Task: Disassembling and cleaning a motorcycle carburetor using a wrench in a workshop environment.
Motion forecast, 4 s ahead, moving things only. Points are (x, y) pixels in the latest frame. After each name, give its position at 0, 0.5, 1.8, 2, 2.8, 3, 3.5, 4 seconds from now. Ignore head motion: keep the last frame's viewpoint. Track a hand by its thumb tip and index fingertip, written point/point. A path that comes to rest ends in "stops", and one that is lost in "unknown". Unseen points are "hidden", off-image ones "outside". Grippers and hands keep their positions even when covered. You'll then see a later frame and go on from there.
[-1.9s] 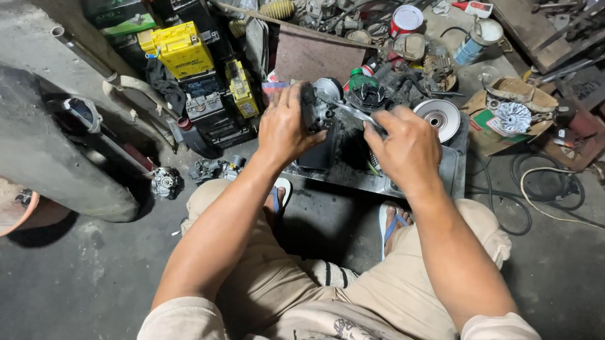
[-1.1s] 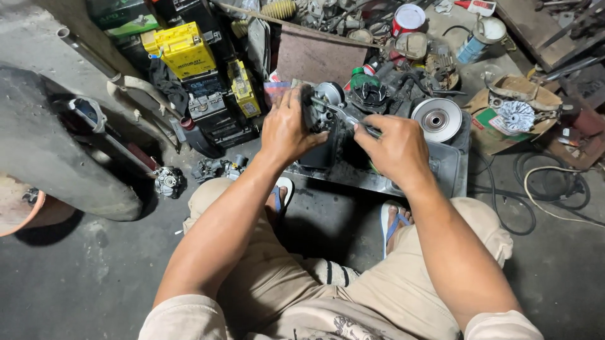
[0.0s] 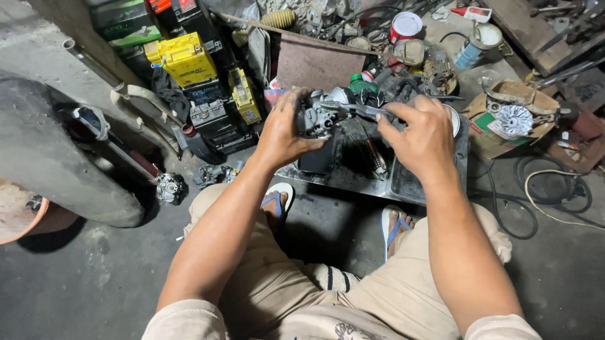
silver carburetor with black cap: (321, 115) (324, 116) (304, 94) stops
small toothbrush-style cleaning brush: (362, 110) (360, 111) (329, 126) (326, 121) (351, 100) (353, 113) (356, 109) (352, 115)
left hand: (323, 145)/(309, 91) (327, 146)/(315, 92) (317, 123)/(283, 78) (319, 124)/(285, 79) (318, 126)/(286, 78) (320, 120)/(287, 83) stops
right hand: (381, 117)/(387, 112) (376, 121)/(384, 118) (339, 147)/(348, 149) (332, 142)/(342, 146) (358, 121)/(365, 118) (363, 122)/(361, 119) (361, 118)/(363, 114) (360, 127)/(364, 124)

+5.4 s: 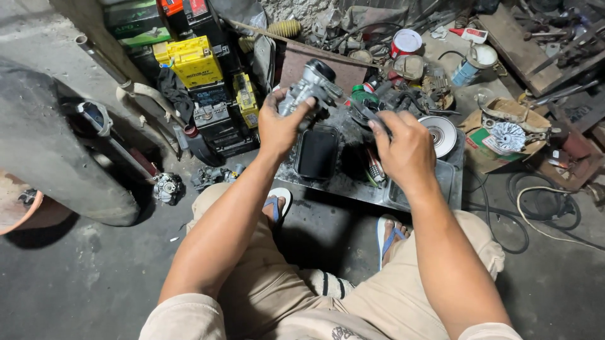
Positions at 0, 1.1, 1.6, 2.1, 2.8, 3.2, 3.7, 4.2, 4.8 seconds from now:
silver carburetor with black cap: (308, 91) (309, 96) (315, 99) (309, 96) (318, 102) (310, 98) (316, 98) (307, 99) (300, 97)
small toothbrush-style cleaning brush: (362, 110) (365, 111) (366, 113) (358, 109) (361, 116) (360, 110) (365, 113) (366, 115) (374, 105)
left hand: (317, 102)/(293, 92) (301, 92)/(302, 110) (309, 100)/(301, 110) (298, 91)/(296, 108) (312, 97)/(307, 116) (299, 92)/(301, 113) (302, 94)/(306, 110) (289, 82)/(306, 97) (274, 81)/(303, 92)

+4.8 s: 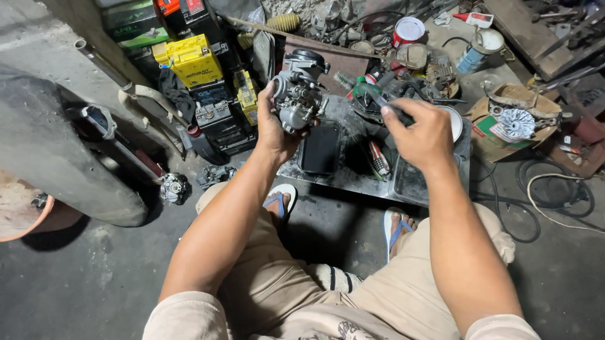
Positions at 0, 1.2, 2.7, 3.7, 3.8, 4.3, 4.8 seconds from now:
silver carburetor with black cap: (300, 93) (307, 90) stops
small toothbrush-style cleaning brush: (376, 97) (353, 105) (350, 107) (360, 118) (362, 117) (359, 127) (363, 120)
left hand: (272, 77)/(303, 87) (295, 81)/(307, 96) (303, 87)/(306, 95) (332, 102)/(289, 78) stops
right hand: (386, 111)/(387, 108) (361, 120)/(363, 114) (359, 122)/(361, 117) (374, 125)/(384, 127) (374, 124)/(384, 128) (357, 141)/(373, 138) (372, 129)/(381, 125)

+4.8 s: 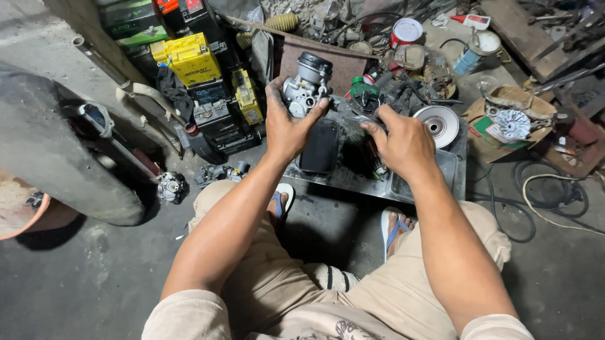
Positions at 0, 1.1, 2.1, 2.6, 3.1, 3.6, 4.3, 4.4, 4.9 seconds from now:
silver carburetor with black cap: (306, 87) (310, 88) (308, 84) (310, 84) (320, 94) (329, 96) (327, 96) (324, 97) (337, 117)
small toothbrush-style cleaning brush: (359, 118) (363, 114) (358, 116) (359, 121) (363, 110) (364, 110) (378, 92) (385, 83) (367, 89)
left hand: (326, 98)/(284, 76) (332, 101)/(287, 77) (331, 100)/(285, 74) (333, 100)/(288, 73) (338, 118)/(302, 82) (344, 121)/(313, 82) (341, 118)/(311, 81) (338, 116)/(307, 80) (344, 142)/(328, 84)
right hand: (368, 127)/(377, 123) (371, 121)/(379, 128) (368, 121)/(371, 131) (365, 130)/(373, 127) (378, 115)/(385, 128) (373, 115)/(387, 133) (386, 103)/(391, 120) (389, 101)/(399, 115) (349, 117)/(369, 120)

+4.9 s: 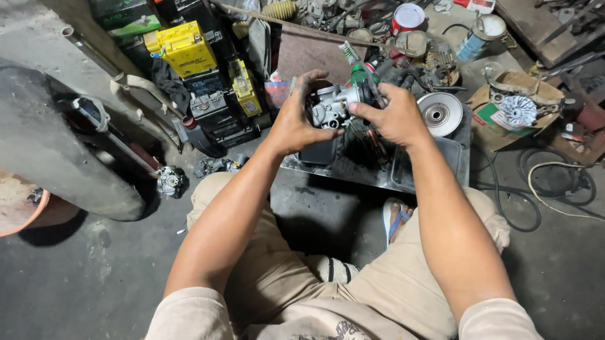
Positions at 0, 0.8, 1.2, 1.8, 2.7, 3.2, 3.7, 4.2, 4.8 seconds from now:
silver carburetor with black cap: (335, 105) (327, 87) (327, 68) (336, 78) (319, 74) (320, 72) (321, 74) (324, 75) (325, 76)
small toothbrush-style cleaning brush: (366, 76) (361, 79) (398, 44) (384, 64) (364, 91) (368, 90) (366, 98) (360, 99) (385, 83)
left hand: (342, 131)/(324, 70) (319, 76)/(299, 88) (307, 44)/(308, 55) (308, 61)/(320, 67) (311, 55)/(305, 59) (313, 60)/(302, 58) (316, 60)/(309, 59) (319, 63)/(308, 62) (314, 65)/(307, 64)
right hand: (347, 104)/(368, 108) (328, 113)/(355, 105) (399, 78)/(384, 76) (357, 140)/(356, 138) (376, 99)/(382, 98) (380, 98)/(399, 108) (377, 103)/(389, 103) (376, 109)/(378, 121) (387, 94)/(394, 97)

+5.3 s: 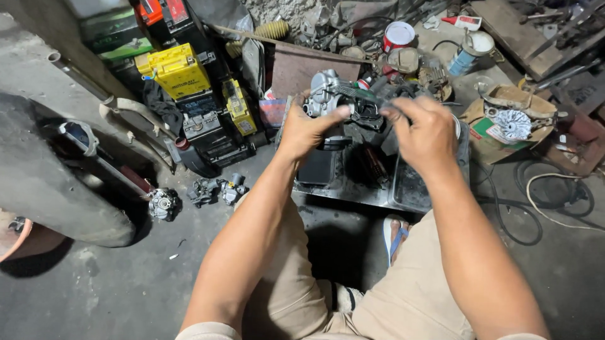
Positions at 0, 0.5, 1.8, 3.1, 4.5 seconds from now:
silver carburetor with black cap: (330, 102) (334, 106) (335, 103) (356, 104) (357, 107)
small toothbrush-style cleaning brush: (376, 101) (376, 110) (363, 121) (383, 111) (399, 97)
left hand: (345, 116)/(315, 96) (355, 128)/(316, 97) (349, 126)/(309, 82) (358, 134)/(325, 72) (362, 136)/(326, 68)
right hand: (384, 111)/(389, 107) (386, 118)/(397, 110) (374, 130)/(377, 123) (391, 123)/(397, 116) (413, 105)/(414, 101)

